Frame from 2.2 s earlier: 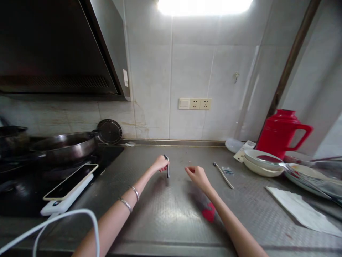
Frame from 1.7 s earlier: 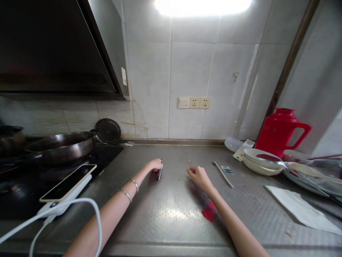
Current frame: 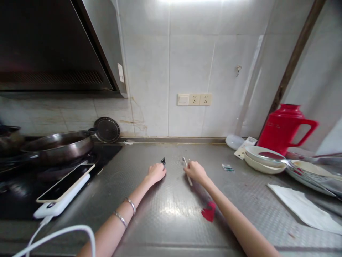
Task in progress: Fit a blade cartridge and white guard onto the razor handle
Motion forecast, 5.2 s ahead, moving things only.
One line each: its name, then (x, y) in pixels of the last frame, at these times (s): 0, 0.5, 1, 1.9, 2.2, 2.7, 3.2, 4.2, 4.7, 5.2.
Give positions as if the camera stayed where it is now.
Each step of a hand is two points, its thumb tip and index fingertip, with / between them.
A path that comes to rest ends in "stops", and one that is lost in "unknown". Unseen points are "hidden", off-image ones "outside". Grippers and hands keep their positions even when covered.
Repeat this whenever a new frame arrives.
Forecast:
white toothbrush: (188, 172) (170, 172) stops
clear blade cartridge tray: (228, 168) (228, 168) (228, 168) (225, 166) (197, 166) (177, 166) stops
teal blade cartridge: (229, 168) (229, 168) (229, 168) (225, 166) (197, 165) (177, 166) stops
left hand: (165, 169)/(163, 171) (164, 168)/(162, 171) (164, 166)/(161, 172) (159, 162)/(159, 167) (160, 164)/(160, 169) (164, 170)/(162, 172) (158, 163)/(157, 166) (145, 164)/(143, 161) (160, 163)/(158, 164) (164, 164)/(163, 167)
right hand: (187, 169)/(189, 172) (167, 168)/(171, 168) (197, 162)/(193, 161) (229, 170)/(222, 161) (203, 168)/(197, 158) (182, 169)/(178, 158) (195, 163)/(192, 158) (202, 164)/(200, 162) stops

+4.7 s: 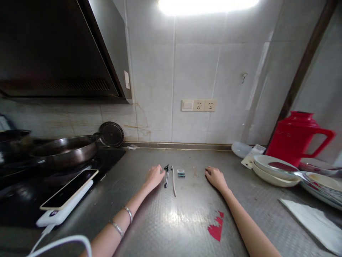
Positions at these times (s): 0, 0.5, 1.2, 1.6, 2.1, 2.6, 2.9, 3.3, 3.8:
black and silver razor handle: (167, 177) (166, 176) (161, 171) (161, 172) (161, 173) (163, 170) (164, 169) (166, 170) (169, 168)
white toothbrush: (174, 181) (174, 181) (174, 181) (174, 181) (174, 181) (174, 181) (174, 181) (174, 179) (189, 157)
teal razor head cartridge: (167, 166) (167, 165) (166, 161) (163, 162) (159, 155) stops
left hand: (163, 171)/(161, 171) (168, 172)/(166, 174) (163, 162)/(166, 167) (162, 161)/(163, 169) (163, 163)/(162, 170) (164, 162)/(167, 167) (166, 162)/(168, 165) (169, 163)/(170, 166) (173, 163)/(171, 164)
right hand: (207, 172)/(205, 170) (207, 172)/(205, 170) (207, 172)/(205, 170) (207, 172)/(205, 170) (207, 172)/(205, 170) (208, 172)/(205, 169) (197, 169)/(197, 169) (174, 186)/(177, 190) (193, 164)/(192, 169)

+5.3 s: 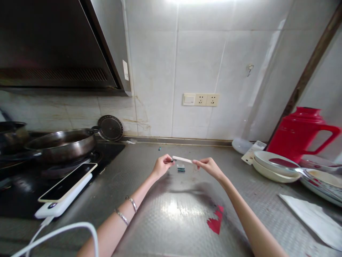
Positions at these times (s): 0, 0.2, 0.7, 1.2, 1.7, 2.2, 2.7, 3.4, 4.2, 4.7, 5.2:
black and silver razor handle: (171, 161) (171, 161) (172, 161) (171, 162) (174, 162) (174, 163) (174, 162) (174, 161) (175, 162) (175, 162) (169, 154)
white toothbrush: (185, 160) (184, 161) (186, 159) (185, 163) (189, 160) (187, 162) (189, 161) (190, 162) (191, 161) (190, 161) (199, 149)
left hand: (176, 163)/(171, 163) (176, 164)/(171, 163) (176, 163)/(172, 163) (177, 164)/(172, 163) (178, 165)/(174, 164) (178, 165)/(174, 164) (179, 165)/(174, 164) (178, 164)/(174, 163) (180, 165)/(175, 164) (180, 166)/(175, 165) (173, 156)/(169, 158)
right hand: (193, 162)/(199, 171) (193, 162)/(199, 172) (193, 161)/(199, 171) (194, 162)/(199, 172) (196, 161)/(201, 171) (196, 162)/(200, 172) (196, 162)/(200, 172) (197, 163)/(201, 173) (197, 162)/(201, 172) (198, 162)/(203, 172) (200, 157)/(205, 167)

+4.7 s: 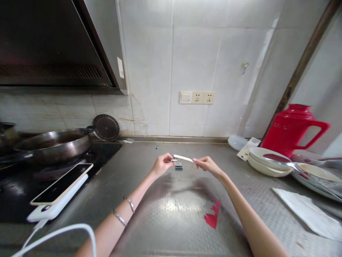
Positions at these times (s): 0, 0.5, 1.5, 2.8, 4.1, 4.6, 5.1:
black and silver razor handle: (172, 161) (167, 153) (168, 155) (169, 157) (169, 158) (169, 158) (173, 160)
white toothbrush: (187, 158) (196, 147) (182, 162) (181, 167) (182, 171) (183, 171) (186, 167)
left hand: (177, 164)/(172, 163) (170, 154)/(167, 156) (169, 157)/(171, 159) (171, 160)/(172, 162) (173, 161)/(173, 164) (173, 161)/(173, 163) (175, 162)/(175, 164)
right hand: (194, 160)/(199, 169) (197, 155)/(202, 164) (184, 171)/(188, 180) (181, 180)/(185, 190) (182, 182)/(185, 192) (183, 183)/(185, 193) (184, 180)/(186, 190)

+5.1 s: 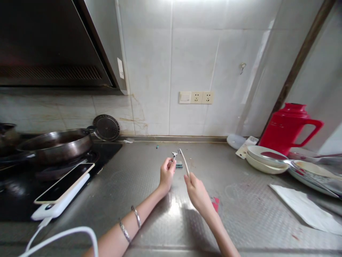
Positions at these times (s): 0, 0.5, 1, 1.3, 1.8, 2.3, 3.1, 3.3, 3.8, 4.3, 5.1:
black and silver razor handle: (173, 158) (174, 158) (173, 157) (170, 159) (171, 165) (173, 166) (176, 168) (175, 168) (173, 168) stops
white toothbrush: (186, 165) (187, 164) (193, 157) (190, 138) (191, 156) (190, 156) (190, 156) (188, 158) (190, 156) (186, 159) (184, 162)
left hand: (176, 160)/(176, 163) (176, 161)/(177, 162) (174, 158)/(176, 161) (170, 157)/(173, 161) (174, 160)/(175, 165) (177, 161)/(178, 166) stops
right hand: (185, 178)/(187, 187) (186, 178)/(188, 188) (194, 171)/(192, 180) (194, 148)/(190, 148) (195, 153)/(197, 164) (193, 153)/(196, 164) (194, 153)/(195, 164) (192, 154)/(194, 165) (194, 155)/(196, 166) (191, 156)/(194, 167) (190, 158)/(194, 169)

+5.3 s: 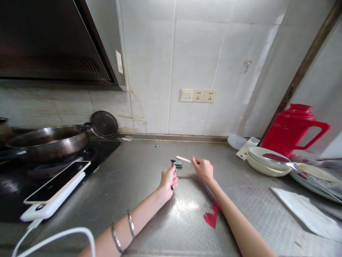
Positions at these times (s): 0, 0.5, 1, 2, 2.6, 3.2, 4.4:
black and silver razor handle: (173, 171) (175, 173) (173, 164) (169, 164) stops
white toothbrush: (188, 161) (185, 161) (192, 151) (190, 175) stops
left hand: (177, 164)/(176, 171) (179, 167)/(177, 173) (178, 162)/(176, 168) (173, 160)/(173, 166) stops
right hand: (191, 158)/(195, 169) (191, 157)/(195, 168) (193, 155)/(193, 157) (189, 170)/(191, 174) (181, 163)/(180, 163) (180, 165)/(179, 165) (180, 159)/(179, 161)

